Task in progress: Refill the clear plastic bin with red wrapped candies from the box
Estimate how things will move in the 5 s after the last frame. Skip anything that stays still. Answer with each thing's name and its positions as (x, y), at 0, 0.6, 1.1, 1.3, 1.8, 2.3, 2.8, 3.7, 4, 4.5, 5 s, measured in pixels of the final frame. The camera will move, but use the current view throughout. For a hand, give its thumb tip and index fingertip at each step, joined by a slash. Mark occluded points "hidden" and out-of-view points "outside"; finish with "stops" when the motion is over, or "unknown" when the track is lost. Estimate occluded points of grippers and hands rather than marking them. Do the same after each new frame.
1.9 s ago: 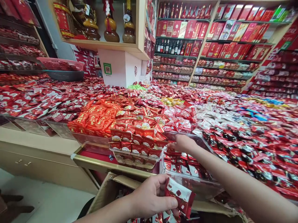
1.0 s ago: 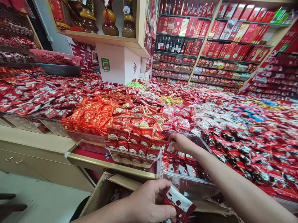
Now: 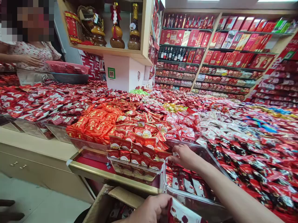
red and white wrapped candy: (178, 209) (168, 186) (167, 175) (180, 153) hidden hidden hidden hidden hidden hidden hidden
right hand: (169, 158)/(174, 155) (173, 147)/(178, 154) (175, 176)/(173, 172) (182, 152)/(179, 149) (172, 154)/(173, 149) (168, 170)/(168, 157) (173, 166)/(171, 152) (170, 172)/(169, 160) (170, 171)/(168, 159) (172, 169)/(167, 154) (171, 159)/(171, 155)

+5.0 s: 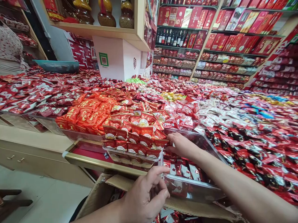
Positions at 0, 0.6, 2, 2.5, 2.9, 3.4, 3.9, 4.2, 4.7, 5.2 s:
red and white wrapped candy: hidden hidden hidden hidden hidden (214, 154) (191, 196) (181, 177) (182, 184) (189, 171)
red and white wrapped candy: hidden hidden hidden hidden (179, 203) (181, 188) (168, 211) (169, 205) (176, 211) (179, 190)
left hand: (164, 193)/(170, 173) (165, 189)/(169, 173) (173, 211)/(175, 211) (173, 208)/(173, 207) (180, 216)/(185, 176) (182, 198)/(177, 183) (177, 182)/(190, 204) (172, 177)/(187, 188) (176, 197)/(187, 184) (175, 201)/(182, 174)
right hand: (167, 147)/(168, 143) (171, 169)/(169, 166) unknown

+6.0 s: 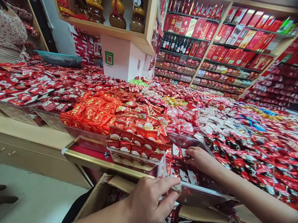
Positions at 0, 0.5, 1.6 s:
red and white wrapped candy: (176, 188) (177, 188) (191, 187)
left hand: (174, 195)/(181, 181) (175, 194)/(180, 181) (185, 216)/(187, 181)
right hand: (189, 158)/(188, 159) (188, 157)/(186, 154) (199, 203)/(192, 189)

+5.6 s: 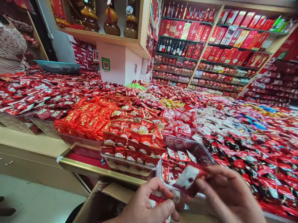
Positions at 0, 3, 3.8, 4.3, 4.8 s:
red and white wrapped candy: (159, 203) (205, 186) (186, 180) hidden hidden
left hand: (177, 206)/(170, 200) (165, 192)/(171, 181) unknown
right hand: (199, 182)/(203, 171) (207, 199)/(202, 186) (194, 184)/(187, 183) unknown

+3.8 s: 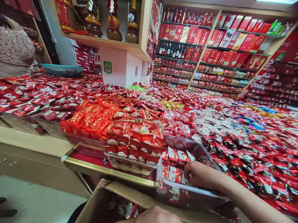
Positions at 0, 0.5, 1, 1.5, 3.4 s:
red and white wrapped candy: hidden hidden hidden outside (195, 200)

